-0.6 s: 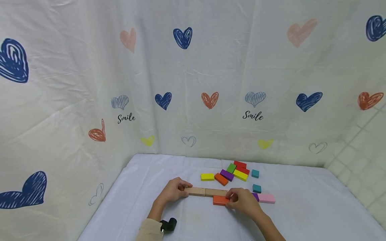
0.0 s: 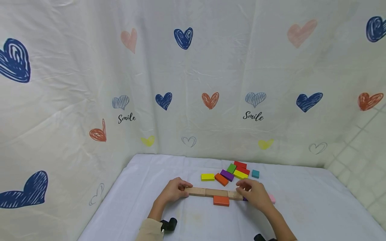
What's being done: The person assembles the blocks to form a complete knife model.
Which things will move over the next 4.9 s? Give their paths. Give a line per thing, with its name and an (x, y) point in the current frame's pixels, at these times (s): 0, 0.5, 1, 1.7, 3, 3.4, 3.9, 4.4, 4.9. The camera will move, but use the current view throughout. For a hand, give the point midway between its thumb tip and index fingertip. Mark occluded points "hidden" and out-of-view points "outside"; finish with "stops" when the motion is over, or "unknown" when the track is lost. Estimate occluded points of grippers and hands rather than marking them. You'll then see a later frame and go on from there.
yellow rectangular block: (241, 175) (241, 175) (240, 175) (240, 176) (247, 183) (246, 191) (241, 202) (239, 204) (239, 204)
right hand: (242, 189) (250, 177) (247, 176) (245, 178) (252, 185) (250, 194) (245, 204) stops

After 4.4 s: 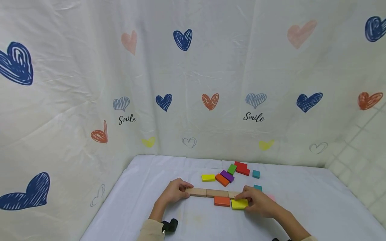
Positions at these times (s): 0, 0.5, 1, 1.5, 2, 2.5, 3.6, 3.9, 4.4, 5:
red rectangular block: (243, 171) (243, 171) (243, 171) (243, 171) (243, 171) (243, 171) (243, 171) (243, 171) (242, 173) (247, 180)
right hand: (244, 207) (246, 208) (246, 207) (245, 206) (244, 206) (244, 203) (249, 172) (249, 173) (248, 174) (253, 182)

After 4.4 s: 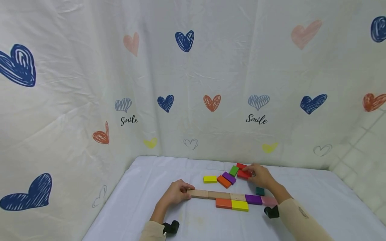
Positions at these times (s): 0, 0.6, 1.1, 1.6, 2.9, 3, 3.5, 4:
red rectangular block: (244, 175) (249, 182) (258, 197) (260, 208) (257, 207) stops
right hand: (250, 176) (255, 184) (263, 199) (265, 211) stops

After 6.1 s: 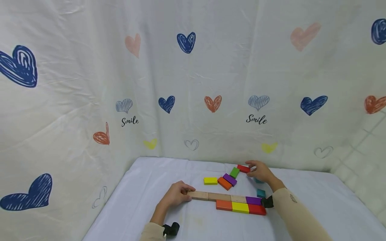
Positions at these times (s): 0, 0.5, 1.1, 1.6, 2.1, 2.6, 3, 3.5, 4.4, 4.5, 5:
red rectangular block: (244, 169) (244, 168) (249, 171) (254, 181) (247, 199) (235, 213) (229, 214) (228, 214) (226, 214) stops
right hand: (252, 169) (252, 170) (255, 173) (260, 183) (252, 201) (240, 215) (235, 217) stops

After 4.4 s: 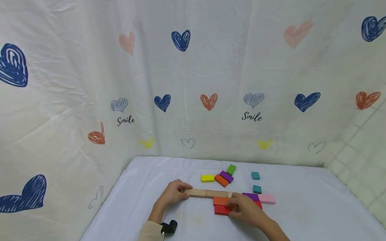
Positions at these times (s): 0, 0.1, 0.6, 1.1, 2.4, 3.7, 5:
orange rectangular block: (221, 180) (221, 180) (221, 180) (221, 180) (221, 180) (237, 194) (239, 211)
right hand: (232, 213) (231, 213) (231, 213) (230, 206) (227, 184) (241, 196) (245, 215)

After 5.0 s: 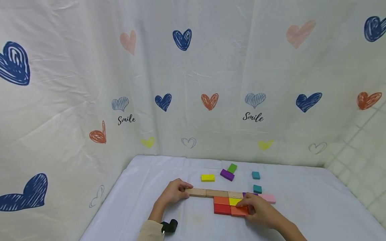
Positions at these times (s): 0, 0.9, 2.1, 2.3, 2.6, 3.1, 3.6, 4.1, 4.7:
purple rectangular block: (227, 175) (227, 175) (227, 175) (227, 175) (227, 175) (227, 175) (227, 175) (228, 179) (236, 183)
right hand: (245, 215) (247, 215) (241, 189) (238, 180) (234, 175) (233, 175) (233, 177) (234, 181) (241, 185)

